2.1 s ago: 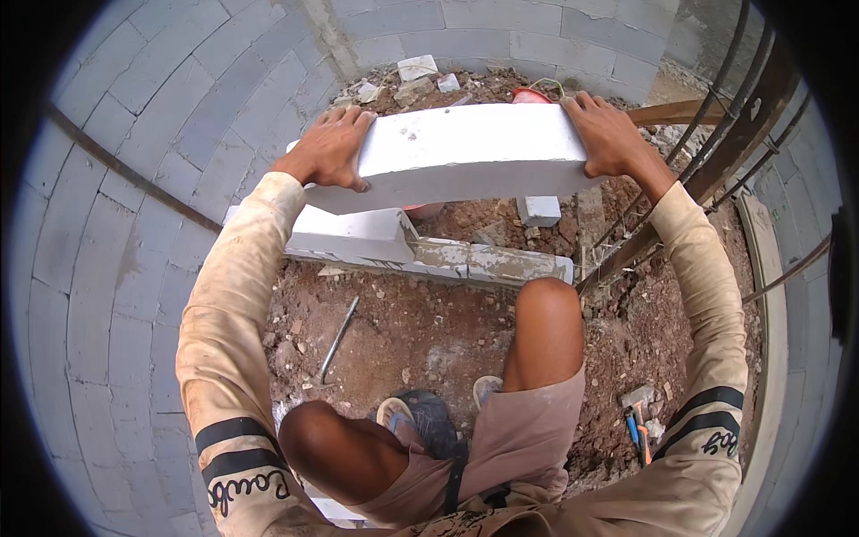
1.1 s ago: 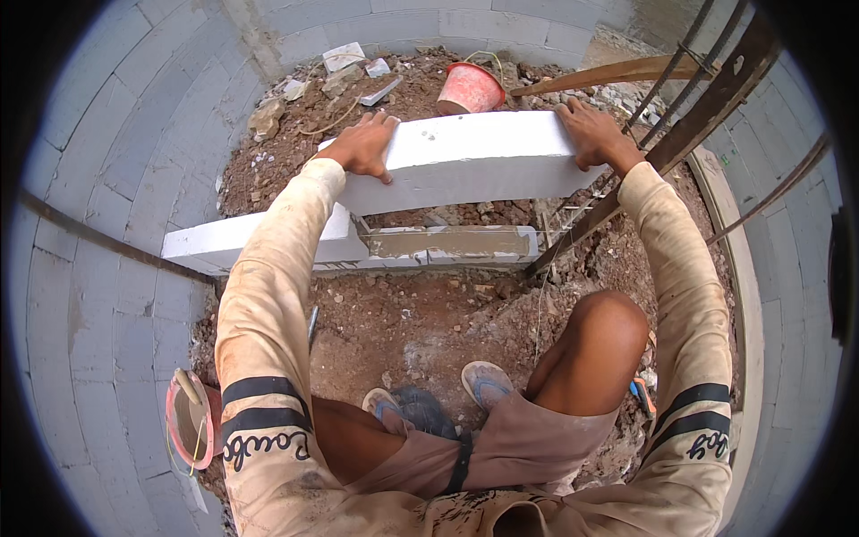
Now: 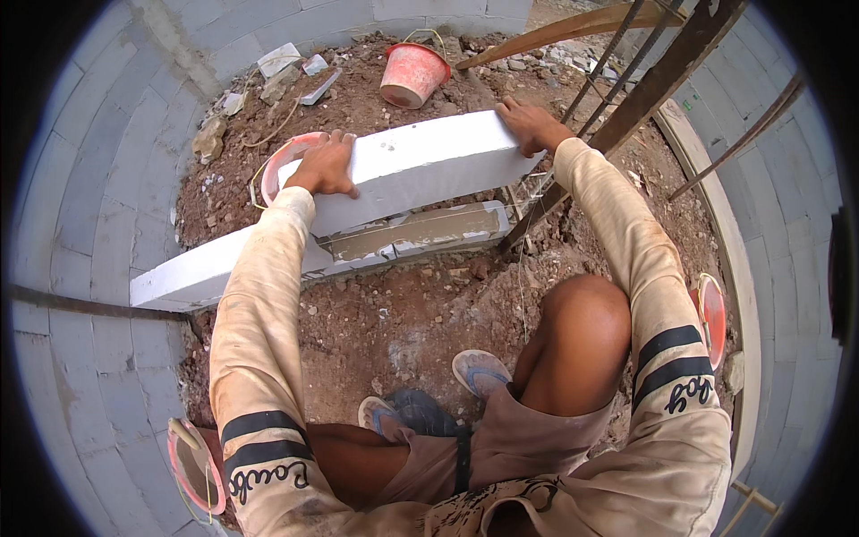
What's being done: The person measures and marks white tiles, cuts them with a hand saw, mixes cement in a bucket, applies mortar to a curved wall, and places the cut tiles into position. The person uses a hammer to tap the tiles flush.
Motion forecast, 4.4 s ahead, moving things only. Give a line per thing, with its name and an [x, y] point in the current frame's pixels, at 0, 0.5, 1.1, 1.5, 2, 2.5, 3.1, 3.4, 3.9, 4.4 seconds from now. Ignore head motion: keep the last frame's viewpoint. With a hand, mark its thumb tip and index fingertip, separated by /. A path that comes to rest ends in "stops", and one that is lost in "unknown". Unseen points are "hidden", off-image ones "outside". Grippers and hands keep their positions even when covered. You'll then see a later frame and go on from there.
long white concrete block: [423, 165] [418, 166] [420, 177] [417, 182] [425, 195] [426, 197] [424, 198] [424, 205] [421, 203] [407, 206]
left hand: [350, 195]/[348, 139] [355, 202]/[349, 149] [360, 210]/[356, 161] [359, 213]/[357, 164] [362, 225]/[365, 173] [365, 229]/[369, 181] [366, 228]/[372, 180] [368, 234]/[371, 188] [353, 220]/[346, 176] [307, 268]/[305, 206]
right hand: [533, 151]/[504, 113] [524, 149]/[497, 115] [520, 161]/[493, 131] [522, 166]/[494, 135] [528, 192]/[504, 156] [531, 195]/[503, 157] [533, 191]/[506, 159] [534, 199]/[507, 159] [525, 196]/[494, 158] [490, 187]/[486, 156]

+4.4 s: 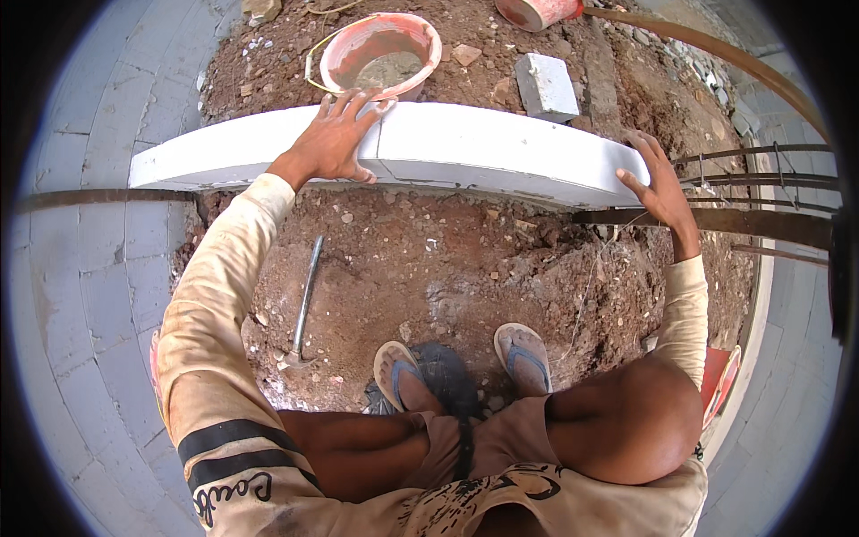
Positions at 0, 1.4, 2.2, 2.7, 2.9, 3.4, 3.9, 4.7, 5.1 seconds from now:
left hand: [364, 177]/[385, 100] [364, 169]/[385, 104] [365, 173]/[379, 107] [384, 173]/[394, 111] [386, 172]/[394, 110] [385, 171]/[393, 110] [372, 168]/[382, 112] [380, 169]/[394, 133] [382, 166]/[396, 134]
right hand: [621, 172]/[627, 134] [630, 157]/[635, 147] [515, 191]/[507, 142] [518, 181]/[497, 141] [520, 179]/[496, 140] [520, 179]/[496, 140] [519, 175]/[497, 137] [516, 176]/[497, 138] [461, 113]/[469, 64]

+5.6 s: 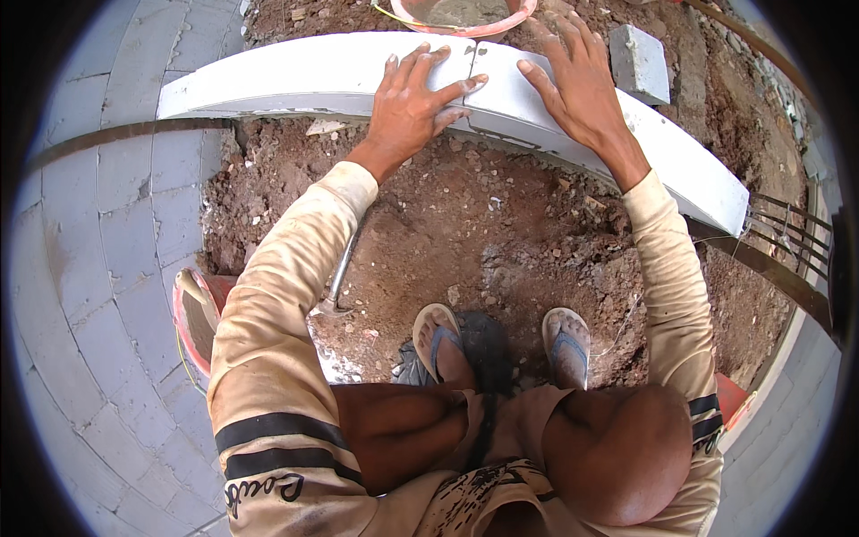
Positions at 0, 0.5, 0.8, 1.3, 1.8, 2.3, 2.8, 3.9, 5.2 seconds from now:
metal claw hammer: [341, 268] [341, 268] [376, 263] [592, 173] [589, 119] [571, 120] [575, 127] [688, 180] [806, 278]
left hand: [462, 110]/[482, 79] [444, 115]/[469, 82] [442, 113]/[468, 84] [456, 115]/[479, 83] [462, 114]/[484, 85] [462, 114]/[484, 85] [466, 111]/[488, 84] [443, 112]/[467, 83] [586, 161]/[635, 129]
right hand: [520, 64]/[529, 20] [347, 261]/[336, 250] [368, 282]/[370, 270] [611, 253]/[609, 249] [606, 188]/[613, 203] [594, 183]/[605, 198] [600, 187]/[610, 195] [664, 232]/[663, 244] [757, 307]/[772, 291]

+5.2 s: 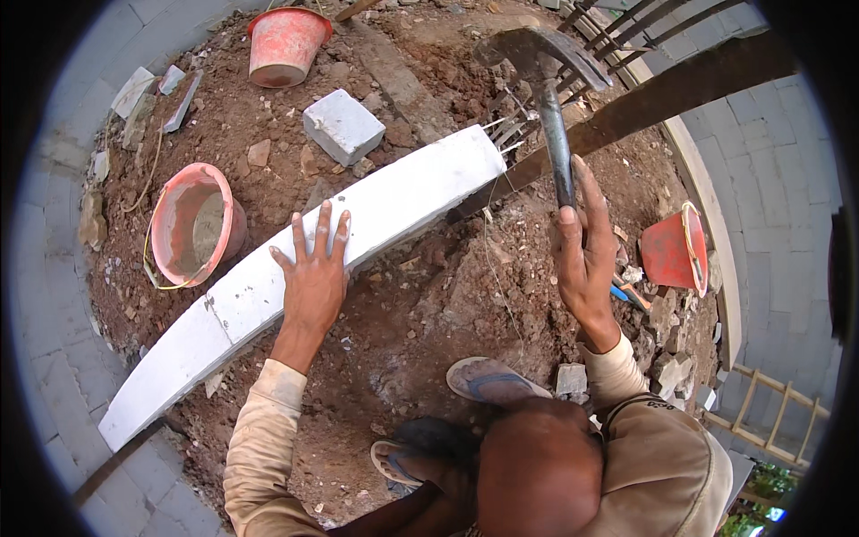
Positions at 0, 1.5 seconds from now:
metal claw hammer: [554, 134] [485, 174]
right hand: [560, 208]/[565, 171] [513, 221]/[508, 184]

